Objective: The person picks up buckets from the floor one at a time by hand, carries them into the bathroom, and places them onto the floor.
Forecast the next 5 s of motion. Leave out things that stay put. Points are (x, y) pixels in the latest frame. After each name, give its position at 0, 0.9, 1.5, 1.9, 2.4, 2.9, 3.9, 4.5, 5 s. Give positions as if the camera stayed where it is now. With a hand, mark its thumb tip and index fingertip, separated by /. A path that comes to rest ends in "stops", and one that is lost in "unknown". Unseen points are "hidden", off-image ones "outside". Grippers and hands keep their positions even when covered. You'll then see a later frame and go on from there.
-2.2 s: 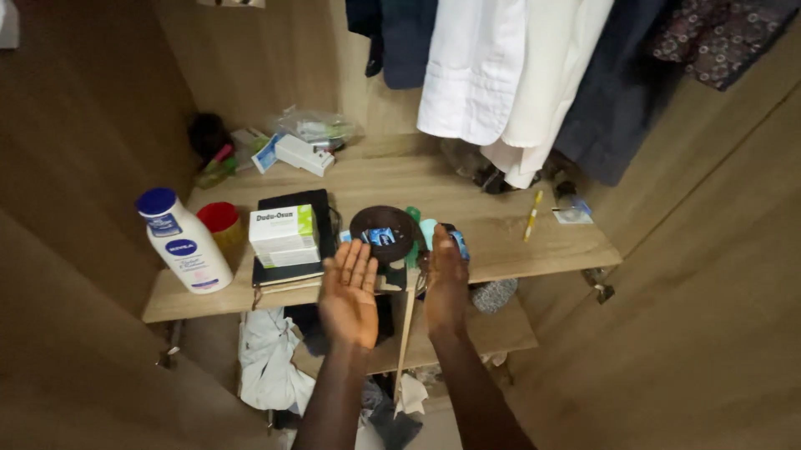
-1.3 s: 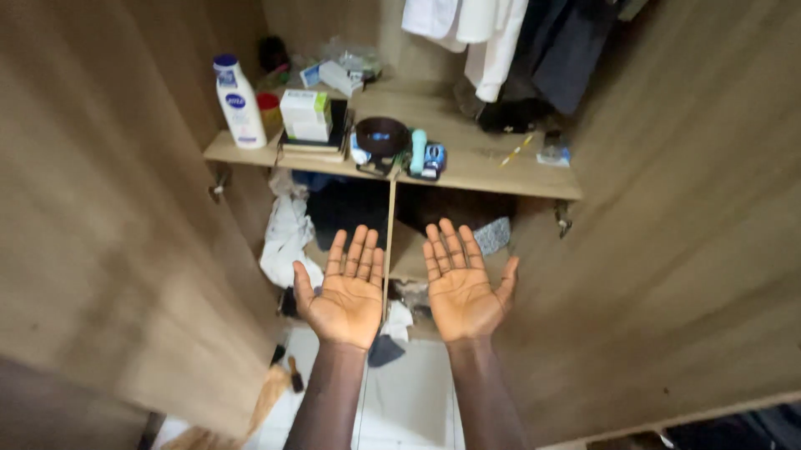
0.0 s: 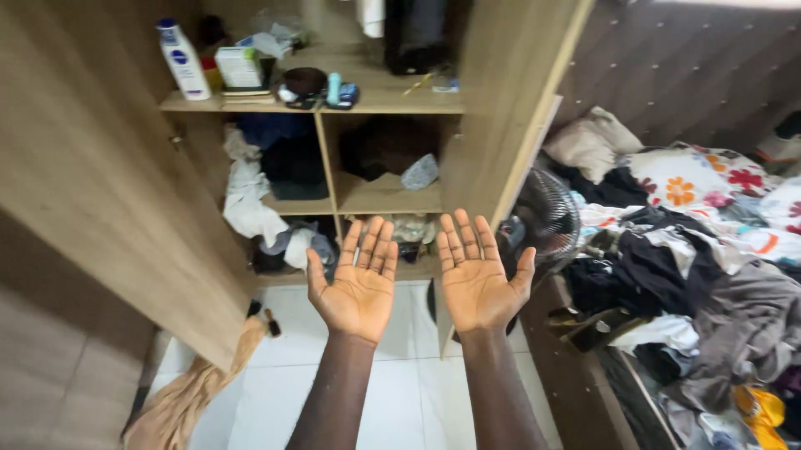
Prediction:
light wooden wardrobe door with bar handle: (513, 125) (479, 121) (477, 116) (459, 112) (443, 104) (418, 67) (362, 182) stops
left hand: (306, 249)/(362, 219) (482, 235)/(511, 204) (443, 235)/(472, 206) (388, 242)/(417, 207) (365, 219)/(392, 187) (322, 195)/(341, 167) (245, 167)/(274, 143) (148, 290)/(167, 242) outside/(21, 327)
right hand: (536, 249)/(475, 216) (627, 201)/(556, 193) (583, 189)/(516, 191) (524, 177)/(465, 180) (493, 162)/(441, 167) (426, 126)/(379, 139) (360, 115)/(323, 124) (267, 169)/(213, 198) (165, 222)/(93, 257)

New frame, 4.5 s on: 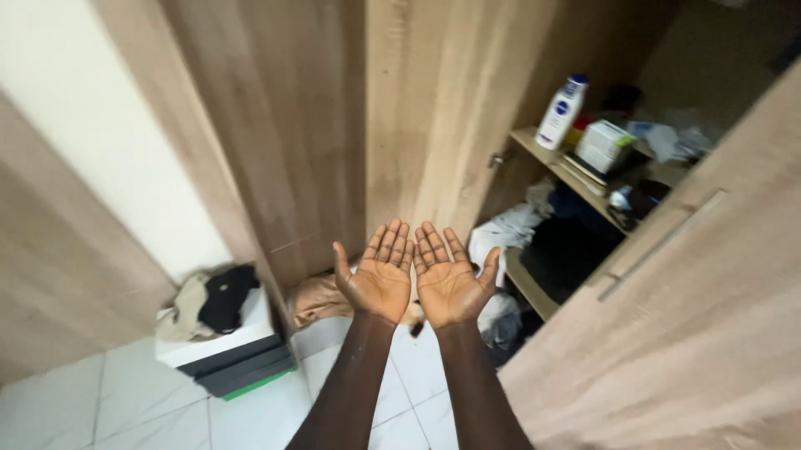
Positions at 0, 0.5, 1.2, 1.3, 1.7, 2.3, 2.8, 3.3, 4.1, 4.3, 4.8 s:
light wooden wardrobe door with bar handle: (438, 125) (438, 125) (438, 125) (438, 125) (438, 125) (419, 90) (419, 109) (489, 136) (563, 134) stops
left hand: (334, 244)/(386, 224) (227, 212)/(289, 196) (261, 154)/(314, 157) (268, 145)/(319, 148) (284, 122)/(332, 128) (313, 105)/(358, 124) (327, 112)/(369, 135) (392, 146)/(434, 180) (483, 173)/(527, 202) (496, 170)/(541, 203) (544, 208)/(583, 252)
right hand: (498, 249)/(442, 226) (387, 215)/(346, 193) (373, 183)/(356, 166) (377, 175)/(361, 159) (383, 151)/(368, 138) (381, 142)/(381, 135) (380, 158)/(386, 151) (444, 220)/(453, 204) (560, 256)/(557, 229) (569, 260)/(571, 232) (568, 327)/(599, 299)

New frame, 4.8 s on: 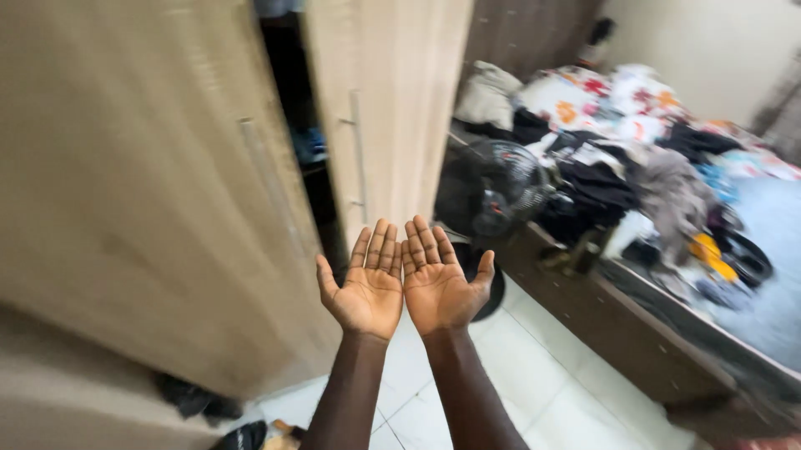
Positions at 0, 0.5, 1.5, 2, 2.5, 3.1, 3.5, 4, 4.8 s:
left hand: (316, 256)/(371, 226) (553, 261)/(612, 263) outside outside outside outside outside outside outside
right hand: (492, 251)/(433, 223) (772, 364)/(695, 300) outside outside outside outside outside outside outside

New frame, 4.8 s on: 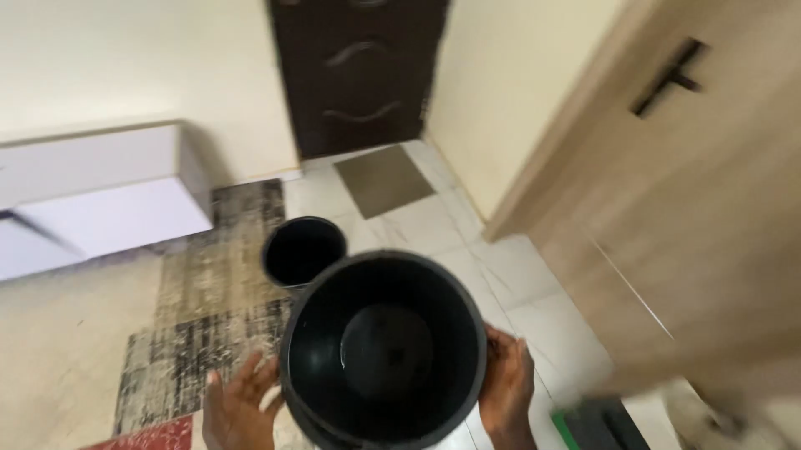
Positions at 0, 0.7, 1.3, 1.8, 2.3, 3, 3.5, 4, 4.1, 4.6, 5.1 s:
black plastic bucket with wire handle: (383, 350) outside outside outside outside outside outside outside outside outside outside
left hand: (209, 367)/(256, 360) (637, 376)/(662, 379) outside outside outside outside outside outside outside outside outside
right hand: (526, 339)/(484, 326) outside unknown

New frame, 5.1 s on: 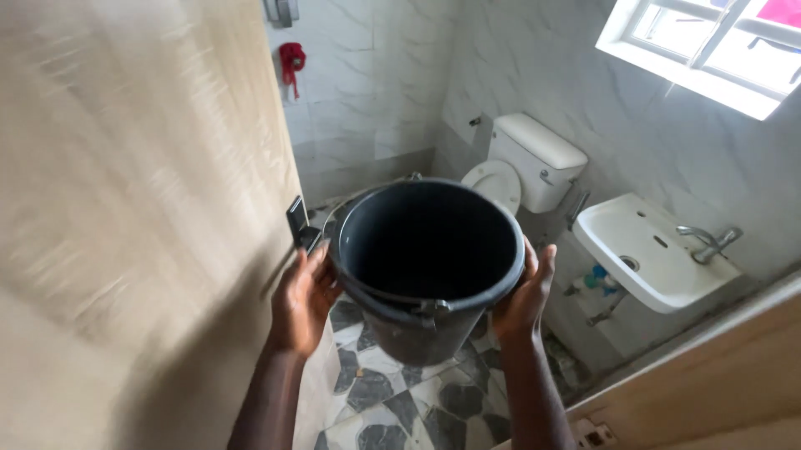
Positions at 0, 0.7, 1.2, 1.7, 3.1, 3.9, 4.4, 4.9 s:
black plastic bucket with wire handle: (428, 265) (465, 174) (457, 146) (437, 123) (330, 167) (329, 216) (332, 224) (332, 193)
wooden door with black lever handle: (144, 231) (244, 161) stops
left hand: (297, 251)/(337, 240) (374, 144)/(402, 155) (381, 126)/(403, 139) (368, 112)/(381, 125) (285, 176)/(294, 190) (292, 236)/(303, 240) (299, 241)/(308, 245) (299, 199)/(317, 187)
right hand: (556, 250)/(512, 228) (561, 180)/(538, 171) (540, 148)/(521, 141) (508, 119)/(486, 118) (376, 150)/(371, 173) (359, 202)/(357, 216) (360, 210)/(360, 225) (394, 168)/(379, 173)

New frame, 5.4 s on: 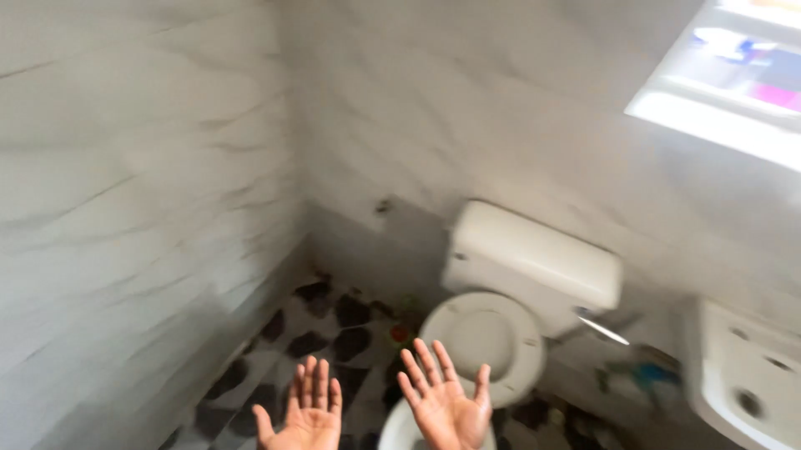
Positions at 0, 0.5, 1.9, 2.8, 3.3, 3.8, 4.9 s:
left hand: (250, 404)/(303, 366) (474, 351)/(520, 342) outside outside outside unknown
right hand: (487, 364)/(434, 338) outside/(675, 398) unknown

